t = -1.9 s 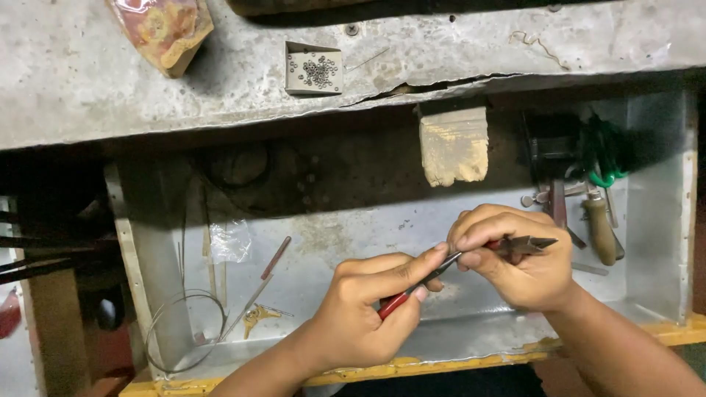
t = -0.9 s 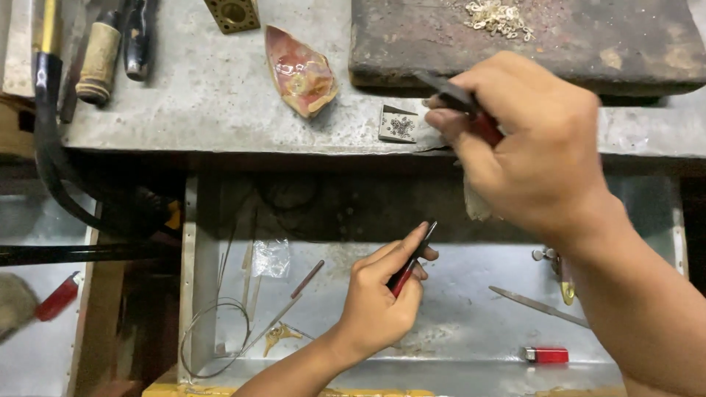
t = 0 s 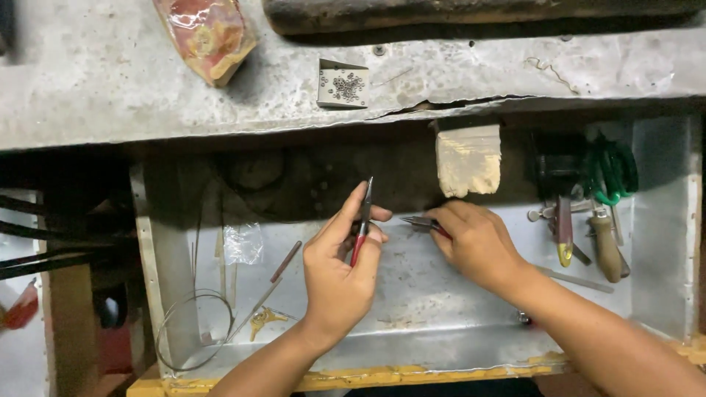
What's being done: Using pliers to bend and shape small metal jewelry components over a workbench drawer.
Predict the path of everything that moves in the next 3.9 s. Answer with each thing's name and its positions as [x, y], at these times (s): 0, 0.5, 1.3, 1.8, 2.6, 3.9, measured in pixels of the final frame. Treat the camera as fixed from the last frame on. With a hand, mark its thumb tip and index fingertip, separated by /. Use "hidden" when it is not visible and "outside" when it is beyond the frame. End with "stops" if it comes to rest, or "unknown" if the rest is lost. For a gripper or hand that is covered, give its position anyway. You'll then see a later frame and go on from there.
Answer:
red-handled fine-nose pliers: [362, 226] [366, 226] [454, 253] [424, 285] [428, 284] [457, 278]
red-handled flat-nose pliers: [430, 225] [445, 213] [512, 233] [520, 239] [517, 236] [476, 273]
left hand: [372, 235]/[366, 184] [376, 236]/[374, 186] [420, 265]/[447, 250] [417, 284]/[451, 254] [418, 282]/[450, 250] [422, 281]/[451, 273]
right hand: [437, 231]/[430, 215] [438, 221]/[453, 230] [475, 247]/[465, 245] [470, 254]/[467, 246] [472, 251]/[467, 249] [508, 248]/[463, 237]

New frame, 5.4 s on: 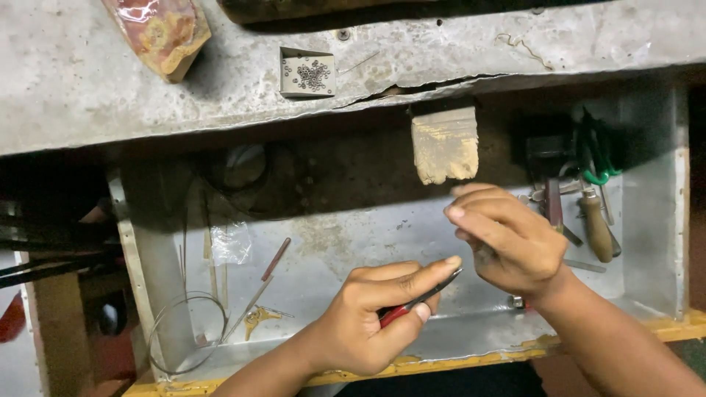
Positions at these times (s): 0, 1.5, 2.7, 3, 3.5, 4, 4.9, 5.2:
red-handled fine-nose pliers: [417, 300] [324, 222] [429, 247] [438, 251] [437, 249] [419, 264] [433, 272] [426, 273]
red-handled flat-nose pliers: [474, 237] [449, 279] [499, 213] [498, 219] [493, 223] [442, 252] [454, 265] [454, 254]
left hand: [427, 302]/[452, 261] [339, 229]/[322, 174] [398, 256]/[421, 243] [408, 259]/[431, 247] [397, 259]/[428, 245] [396, 270]/[417, 249] [403, 275]/[422, 267] [405, 280]/[430, 260]
right hand: [463, 219]/[452, 214] [412, 286]/[416, 289] [466, 231]/[453, 233] [464, 240]/[450, 242] [455, 240]/[446, 243] [458, 237]/[424, 223] [464, 237]/[437, 237] [453, 226]/[431, 221]

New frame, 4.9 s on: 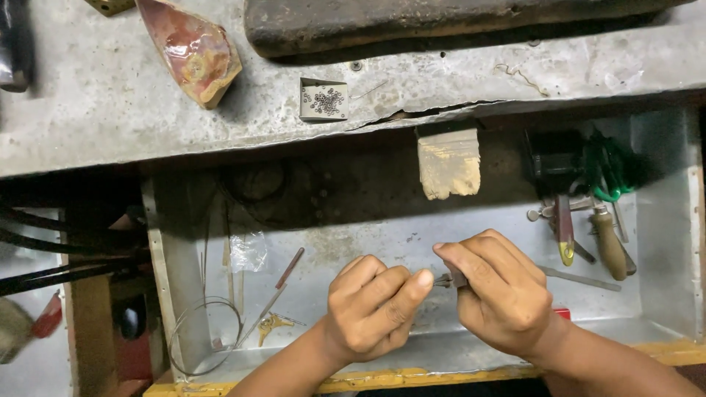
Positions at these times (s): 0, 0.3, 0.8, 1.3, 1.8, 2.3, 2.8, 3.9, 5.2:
red-handled fine-nose pliers: [437, 282] [430, 284] [418, 303] [418, 310] [419, 310] [407, 290] [360, 250] [344, 226] [369, 238]
red-handled flat-nose pliers: [458, 277] [457, 266] [469, 267] [469, 276] [470, 275] [497, 260] [323, 98] [413, 243] [430, 237]
left hand: [409, 285]/[426, 277] [411, 290]/[433, 271] [424, 314]/[446, 273] [425, 323]/[450, 280] [427, 323]/[451, 279] [408, 300]/[441, 253] [367, 263]/[374, 207] [360, 234]/[343, 188] [377, 245]/[378, 198]
right hand: [467, 250]/[441, 249] [458, 240]/[436, 234] [471, 232]/[452, 226] [467, 247]/[445, 236] [469, 240]/[447, 242] [457, 257]/[456, 251] [369, 86]/[331, 87] [429, 247]/[425, 233] [444, 244]/[448, 234]

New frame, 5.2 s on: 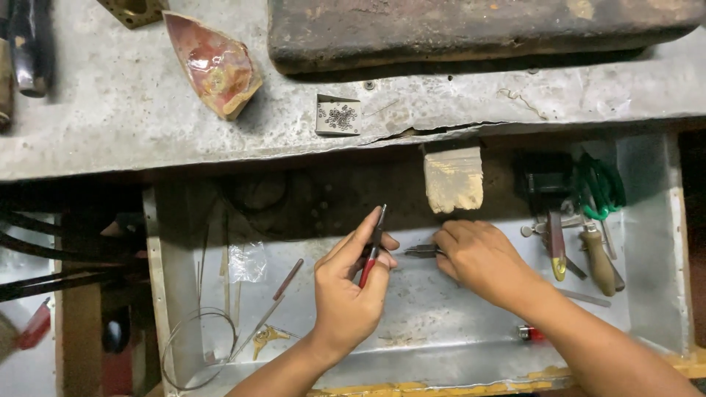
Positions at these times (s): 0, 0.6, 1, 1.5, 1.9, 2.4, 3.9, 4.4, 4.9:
red-handled fine-nose pliers: [373, 248] [445, 274] [445, 271] [445, 271] [421, 294] [420, 292] [445, 294] stops
red-handled flat-nose pliers: [427, 250] [502, 251] [503, 253] [505, 252] [507, 254] [506, 251] [467, 286] stops
left hand: [380, 256]/[382, 210] [410, 275]/[440, 267] [419, 278]/[439, 265] [416, 276]/[438, 265] [410, 298]/[441, 267] [413, 292]/[440, 263] [421, 297]/[437, 289] [417, 298]/[437, 286] [418, 295]/[438, 283]
right hand: [441, 257]/[445, 247] [464, 264]/[461, 262] [463, 265]/[458, 262] [461, 267]/[459, 265] [461, 270]/[457, 264] [463, 266]/[457, 261] [494, 258]/[452, 246] [492, 260]/[449, 248] [490, 250]/[450, 245]

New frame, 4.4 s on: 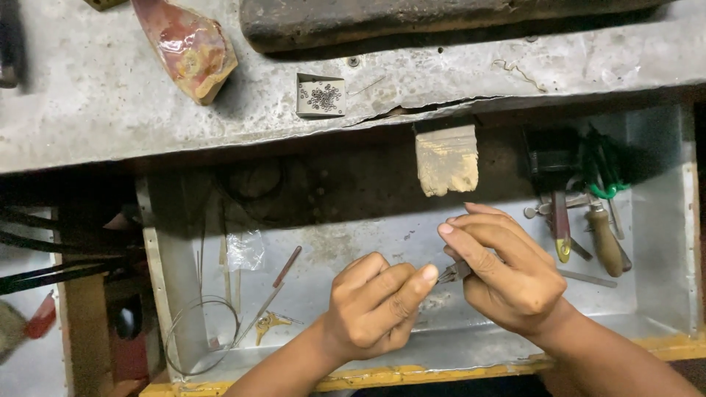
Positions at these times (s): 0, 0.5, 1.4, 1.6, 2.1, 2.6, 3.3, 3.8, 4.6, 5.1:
red-handled fine-nose pliers: [439, 280] [439, 276] [423, 297] [421, 305] [438, 297] [447, 306] [409, 302] [414, 296] [442, 289] [419, 304]
red-handled flat-nose pliers: [461, 269] [461, 268] [470, 259] [471, 266] [468, 274] [467, 289] [466, 297] [464, 287] [463, 281] [469, 261]
left hand: [412, 284]/[430, 272] [412, 281]/[431, 270] [430, 303]/[448, 264] [430, 311]/[453, 271] [412, 299]/[448, 282] [418, 303]/[445, 295] [418, 298]/[437, 299] [407, 299]/[435, 291] [406, 292]/[434, 284] [427, 307]/[446, 270]
right hand: [490, 244]/[444, 233] [487, 234]/[444, 230] [470, 223]/[449, 224] [469, 236]/[448, 232] [471, 237]/[445, 236] [475, 250]/[450, 247] [479, 258]/[448, 253] [480, 246]/[448, 246] [477, 250]/[444, 242] [455, 231]/[449, 225]

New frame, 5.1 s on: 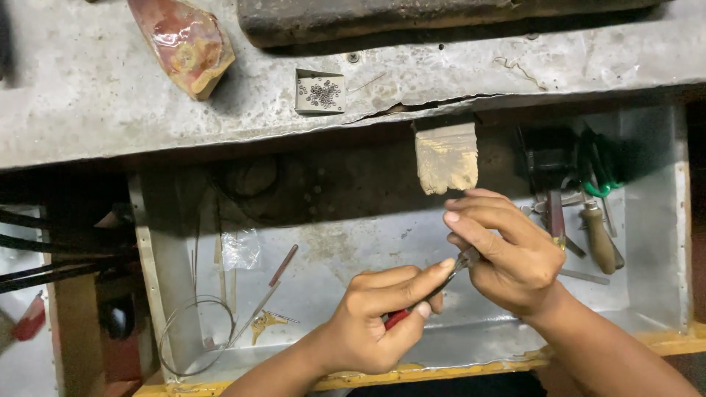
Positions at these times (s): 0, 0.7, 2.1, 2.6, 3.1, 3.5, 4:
red-handled fine-nose pliers: [419, 300] [420, 307] [344, 230] [333, 217] [349, 226] [426, 251] [441, 259]
red-handled flat-nose pliers: [469, 257] [479, 262] [442, 291] [423, 223] [408, 230] [498, 228] [506, 238]
left hand: [427, 303]/[447, 265] [431, 311]/[453, 272] [351, 247]/[346, 188] [351, 228]/[325, 181] [363, 233]/[344, 183] [392, 266]/[415, 243] [403, 272]/[433, 256]
right hand: [455, 226]/[449, 221] [457, 249]/[452, 225] [400, 307]/[410, 296] [432, 226]/[423, 213] [421, 223]/[426, 224] [462, 239]/[457, 237] [464, 253]/[459, 250]

